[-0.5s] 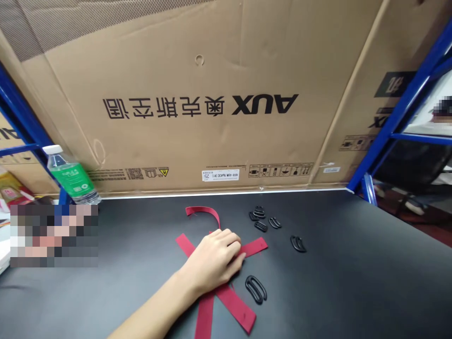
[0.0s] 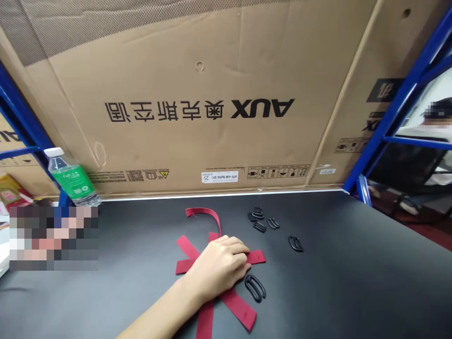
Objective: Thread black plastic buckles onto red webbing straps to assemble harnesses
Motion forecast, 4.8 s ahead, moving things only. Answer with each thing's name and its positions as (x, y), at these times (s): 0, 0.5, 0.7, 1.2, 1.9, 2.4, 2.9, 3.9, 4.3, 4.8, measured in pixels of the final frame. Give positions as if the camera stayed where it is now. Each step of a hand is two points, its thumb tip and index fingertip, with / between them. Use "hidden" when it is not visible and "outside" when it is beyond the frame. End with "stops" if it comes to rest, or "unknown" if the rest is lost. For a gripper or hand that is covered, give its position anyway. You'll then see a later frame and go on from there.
curled red webbing strap: (211, 214) (211, 214) (211, 214) (211, 214) (220, 218) (219, 215) (219, 215) (215, 217) (222, 212) (226, 215)
black plastic buckle: (273, 223) (273, 223) (275, 218) (253, 222) (249, 239) (244, 236) (242, 242) (238, 254) (240, 240) (247, 244)
left hand: (249, 262)/(242, 276) (246, 251)/(249, 258) (247, 245)/(244, 261) (243, 240)/(240, 257) (249, 235)/(241, 255) (251, 241)/(246, 238) (247, 243)/(243, 237) (236, 263)/(222, 252) (242, 242)/(236, 236) (254, 255)/(246, 244)

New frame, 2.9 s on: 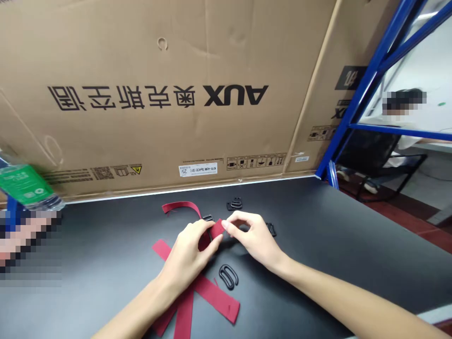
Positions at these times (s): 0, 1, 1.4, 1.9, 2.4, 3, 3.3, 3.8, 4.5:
curled red webbing strap: (196, 210) (193, 212) (200, 207) (204, 209) (202, 210) (203, 211) (205, 211) (204, 210) (212, 210)
black plastic buckle: (216, 235) (213, 247) (214, 233) (221, 237) (212, 243) (207, 234) (210, 235) (216, 237) (223, 237)
left hand: (220, 236)/(218, 230) (211, 257)/(197, 247) (215, 235)/(211, 229) (226, 247)/(219, 237) (223, 243)/(219, 241) (214, 239)/(214, 232) (219, 244)/(220, 243) (219, 241)/(219, 233) (220, 241)/(231, 230)
right hand: (222, 223)/(226, 235) (216, 260)/(215, 259) (217, 232)/(225, 243) (222, 235)/(227, 246) (212, 242)/(225, 244) (227, 218)/(231, 223) (230, 280)/(214, 249) (217, 233)/(222, 233) (220, 233)/(228, 235)

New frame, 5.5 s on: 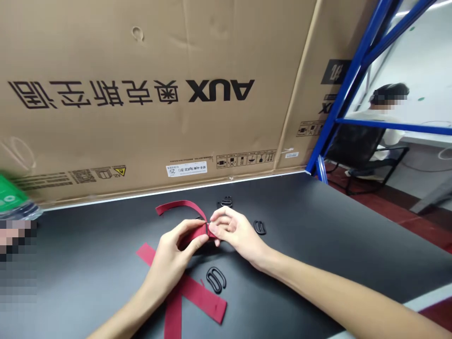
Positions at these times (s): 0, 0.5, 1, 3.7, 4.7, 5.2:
curled red webbing strap: (198, 210) (199, 211) (200, 212) (188, 202) stops
black plastic buckle: (208, 230) (208, 233) (211, 244) (213, 231) (210, 231) hidden
left hand: (206, 234)/(207, 226) (201, 235)/(207, 228) (188, 251)/(192, 247) unknown
right hand: (207, 226)/(211, 223) (202, 244)/(200, 230) (213, 256)/(210, 243) (208, 252)/(198, 235) (207, 248)/(196, 229) (204, 295)/(189, 265)

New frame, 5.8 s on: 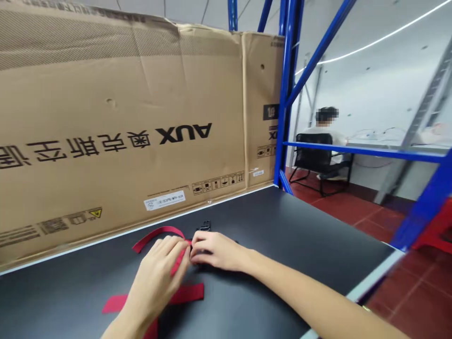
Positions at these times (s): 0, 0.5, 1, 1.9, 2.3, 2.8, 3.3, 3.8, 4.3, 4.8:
red webbing strap: (159, 298) (159, 298) (159, 298) (187, 303) (180, 262) (197, 274) (199, 267) (200, 266) (199, 265) (192, 268)
black plastic buckle: (177, 252) (174, 255) (170, 256) (168, 256) (166, 261) hidden hidden hidden hidden hidden
left hand: (186, 255)/(190, 256) (168, 258)/(177, 244) (168, 257)/(175, 250) (168, 260)/(170, 239) (169, 262)/(176, 241) (171, 270)/(184, 252) (166, 268)/(181, 253) (166, 272)/(182, 255) (164, 272)/(180, 257) (166, 274)/(183, 254)
right hand: (190, 263)/(189, 264) (199, 241)/(196, 242) (203, 236)/(196, 240) (190, 323)/(181, 301) (185, 256)/(199, 269) (193, 260)/(202, 270) (196, 252)/(202, 267) (198, 252)/(204, 263) (198, 254)/(204, 264) (190, 246)/(195, 267)

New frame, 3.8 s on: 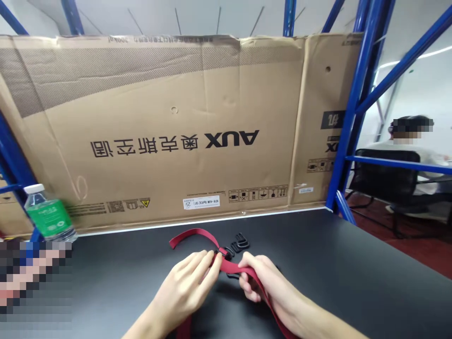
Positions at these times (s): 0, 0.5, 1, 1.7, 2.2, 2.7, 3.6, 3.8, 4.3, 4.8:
red webbing strap: (256, 281) (255, 280) (249, 281) (253, 293) (259, 302) (256, 295) (240, 301) (240, 300) (241, 300) (242, 282)
black plastic buckle: hidden hidden hidden hidden (228, 258) (232, 257) (219, 273) (220, 273) (221, 270) (225, 261)
left hand: (208, 273)/(223, 260) (208, 273)/(221, 261) (207, 276)/(224, 259) (209, 281)/(220, 269) (216, 302)/(231, 283) (215, 294)/(234, 280) (209, 254)/(213, 254) (209, 265)/(221, 252) (214, 274)/(230, 257) (205, 252)/(209, 258)
right hand: (239, 263)/(244, 276) (238, 264)/(244, 277) (233, 253)/(236, 278) (225, 258)/(226, 261) (224, 263)/(224, 267) (231, 259)/(229, 255) (219, 273)/(222, 273) (220, 274)/(223, 271) (222, 268)/(225, 264) (225, 262)/(231, 259)

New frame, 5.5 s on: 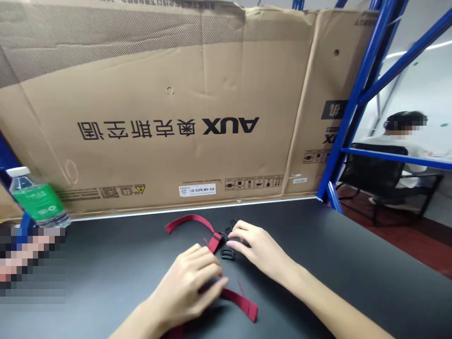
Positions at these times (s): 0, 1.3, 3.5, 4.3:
red webbing strap: (177, 331) (204, 269) (207, 276) (206, 261)
black plastic hook buckle: (227, 254) (211, 263) (209, 267) (214, 253)
right hand: (225, 244)/(222, 248) (212, 258)/(214, 257) (207, 268)/(207, 271) (228, 237)/(217, 241)

